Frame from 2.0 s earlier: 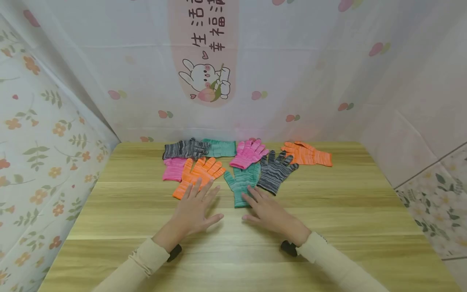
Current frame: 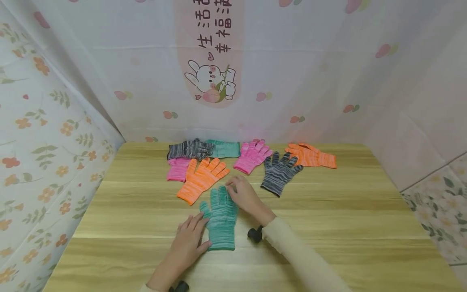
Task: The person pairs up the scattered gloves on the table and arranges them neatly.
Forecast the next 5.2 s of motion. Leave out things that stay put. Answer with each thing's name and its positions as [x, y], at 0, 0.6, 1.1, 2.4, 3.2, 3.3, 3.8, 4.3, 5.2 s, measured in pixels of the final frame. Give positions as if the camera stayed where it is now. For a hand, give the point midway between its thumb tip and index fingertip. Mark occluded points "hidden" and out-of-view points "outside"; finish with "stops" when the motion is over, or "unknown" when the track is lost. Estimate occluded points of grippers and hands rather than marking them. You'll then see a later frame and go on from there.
teal knit glove: [222, 149] [222, 149] [222, 149] [227, 152] [227, 153] [226, 152] [235, 148] [234, 170] [227, 160]
right hand: [229, 186] [237, 163] [237, 164] [240, 165] [242, 162] [242, 158] [239, 130] [237, 152] [231, 146]

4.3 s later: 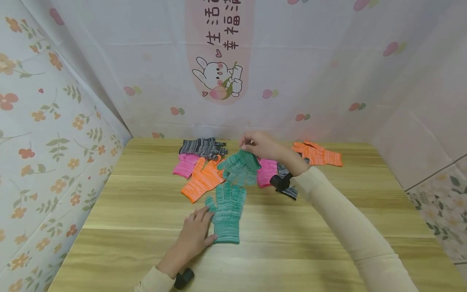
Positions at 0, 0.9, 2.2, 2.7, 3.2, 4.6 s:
teal knit glove: [240, 165] [233, 155] [229, 208] [228, 208] [229, 208] [233, 212]
left hand: [217, 225] [218, 226] [215, 224] [216, 223] [214, 221] [232, 217]
right hand: [243, 148] [237, 142] [234, 239] [236, 236] [232, 243] [235, 251]

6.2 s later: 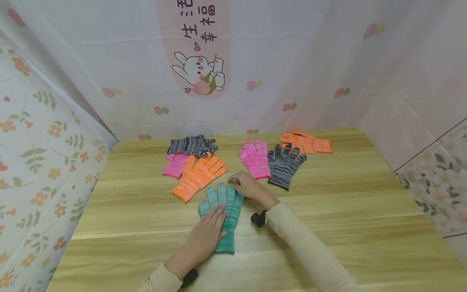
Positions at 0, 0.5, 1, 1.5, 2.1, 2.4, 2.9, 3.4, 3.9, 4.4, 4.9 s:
teal knit glove: [225, 216] [225, 216] [226, 216] [224, 214] [222, 213] [222, 213] [210, 208] [190, 204] [187, 207] [184, 209] [184, 209]
orange knit glove: [198, 176] [198, 176] [198, 176] [198, 176] [198, 176] [198, 176] [190, 168] [179, 163] [178, 164] [182, 158] [212, 158]
left hand: [229, 222] [231, 222] [233, 226] [234, 220] [218, 206] [216, 204] [188, 186] [172, 178] [164, 180] [169, 155] [209, 143]
right hand: [232, 186] [238, 193] [236, 184] [237, 185] [226, 211] [222, 219] [213, 214] [194, 210] unknown

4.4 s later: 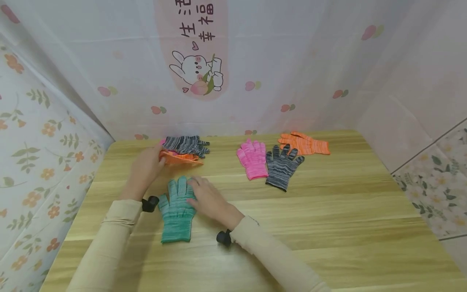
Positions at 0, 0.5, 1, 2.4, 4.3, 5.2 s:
teal knit glove: [178, 209] [178, 209] [178, 209] [162, 203] stops
orange knit glove: [180, 158] [210, 158] [220, 170] [215, 199] stops
orange knit glove: [304, 144] [304, 144] [304, 144] [304, 144] hidden [319, 155]
left hand: [166, 155] [206, 143] [219, 172] [190, 198] [230, 231] [223, 234]
right hand: [188, 190] [207, 147] [228, 173] [217, 217] unknown

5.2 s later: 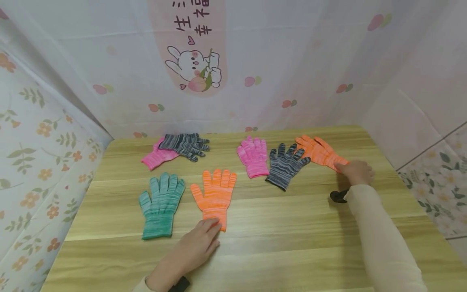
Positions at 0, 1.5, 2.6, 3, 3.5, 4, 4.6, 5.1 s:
orange knit glove: [321, 152] [211, 164] [213, 194] [213, 194] [214, 195] [214, 198] [212, 198] [210, 198]
left hand: [223, 234] [220, 232] [204, 233] [204, 233] [202, 230] [212, 208] [211, 207] [208, 207]
right hand: [350, 167] [215, 165] [215, 223] [215, 226] [215, 224] [216, 210] unknown

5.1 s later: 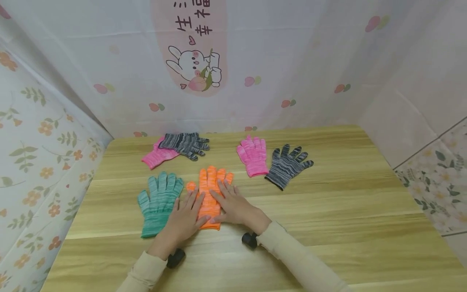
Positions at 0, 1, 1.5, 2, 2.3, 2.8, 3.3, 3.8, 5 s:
pink knit glove: [252, 156] [252, 156] [250, 158] [249, 172] [251, 184] [254, 193] stops
left hand: [209, 205] [206, 205] [232, 201] [247, 199] [253, 197] [257, 203] [258, 202] [254, 202] [248, 195]
right hand: [212, 206] [232, 185] [256, 182] [252, 197] [255, 214] [261, 206] [257, 193] [257, 193] [266, 208]

